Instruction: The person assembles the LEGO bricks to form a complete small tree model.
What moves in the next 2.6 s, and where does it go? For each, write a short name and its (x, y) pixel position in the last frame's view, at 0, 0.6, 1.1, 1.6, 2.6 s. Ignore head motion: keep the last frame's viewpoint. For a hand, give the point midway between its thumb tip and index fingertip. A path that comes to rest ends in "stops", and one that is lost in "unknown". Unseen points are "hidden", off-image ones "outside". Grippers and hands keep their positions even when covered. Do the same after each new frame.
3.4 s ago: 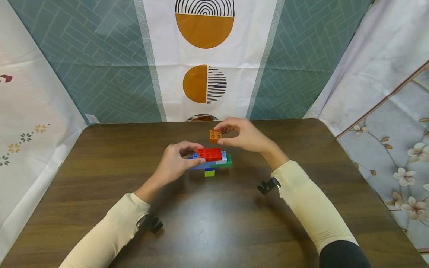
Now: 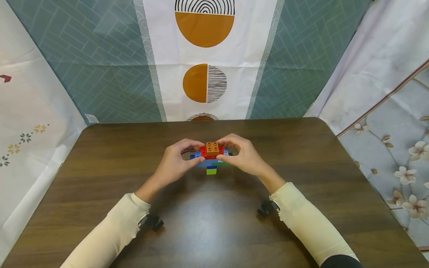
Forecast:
small orange LEGO brick: (212, 148) (213, 148) (212, 137) (211, 130) (210, 134)
multicolored LEGO tree model: (211, 161) (212, 160) (212, 154) (211, 147) (211, 148)
left hand: (201, 154) (198, 156) (198, 147) (198, 138) (199, 141)
right hand: (215, 151) (221, 153) (220, 144) (218, 136) (217, 139)

